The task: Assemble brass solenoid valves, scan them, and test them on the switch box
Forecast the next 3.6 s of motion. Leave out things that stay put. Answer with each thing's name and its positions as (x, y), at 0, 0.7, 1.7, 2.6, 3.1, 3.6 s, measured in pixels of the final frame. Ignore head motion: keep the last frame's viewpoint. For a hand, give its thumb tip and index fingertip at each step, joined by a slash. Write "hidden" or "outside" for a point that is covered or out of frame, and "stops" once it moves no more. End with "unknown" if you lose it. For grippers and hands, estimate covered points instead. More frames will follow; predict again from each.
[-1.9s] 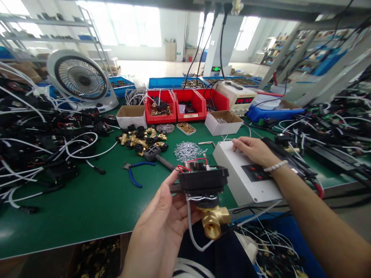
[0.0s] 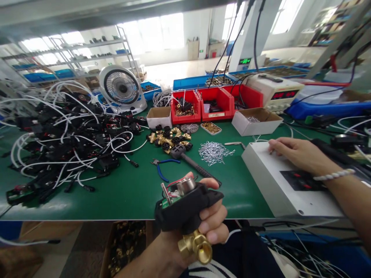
brass valve with black actuator: (190, 216) (181, 218) (179, 211) (183, 211) (184, 214) (186, 215)
left hand: (193, 177)/(215, 185) (191, 176)/(222, 183) (197, 183)/(216, 184) stops
right hand: (266, 141)/(270, 152) (266, 138)/(271, 152) (269, 141)/(268, 150) (265, 149)/(267, 151) stops

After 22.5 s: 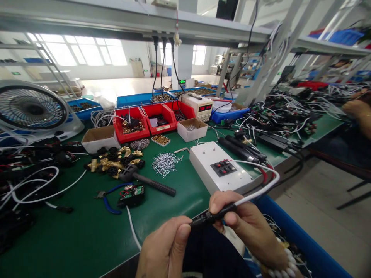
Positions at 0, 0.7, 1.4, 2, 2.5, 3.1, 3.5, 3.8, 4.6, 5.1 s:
black actuator with green circuit board: (132, 195) (132, 195) (151, 216) (147, 233) (150, 233) (151, 234) (147, 238) (146, 239) (138, 234) (156, 237)
white test cable with black connector: (220, 212) (199, 222) stops
left hand: (185, 226)/(194, 229) (136, 196)/(126, 187) (167, 224)/(151, 195) (179, 247)/(155, 204) (180, 248)/(154, 205) (179, 252)/(152, 208) (179, 256)/(151, 210) (179, 256)/(151, 210) (179, 257)/(144, 204) (188, 270)/(157, 207)

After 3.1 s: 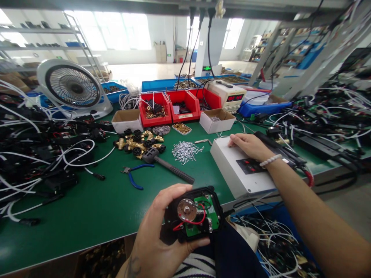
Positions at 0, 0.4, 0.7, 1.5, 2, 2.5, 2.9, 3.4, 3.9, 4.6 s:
black actuator with green circuit board: (194, 214) (194, 216) (193, 217) (188, 210) (210, 218) (199, 219) (182, 212) (163, 189) (147, 198) (155, 200)
left hand: (206, 237)/(182, 190) (207, 240)/(184, 192) (207, 240)/(184, 191) (208, 241)/(179, 185) (218, 256)/(193, 191) (184, 214)/(194, 212) (183, 206)/(181, 195) (153, 179)/(167, 172) (132, 178)/(168, 174) (135, 180)/(170, 177)
right hand: (227, 135)/(230, 146) (227, 136)/(230, 147) (227, 136)/(230, 146) (276, 118)/(268, 124) (217, 256)/(217, 183) (202, 261)/(199, 189) (183, 238)/(191, 186) (208, 164)/(206, 146) (221, 144)/(222, 143) (221, 145)/(223, 144)

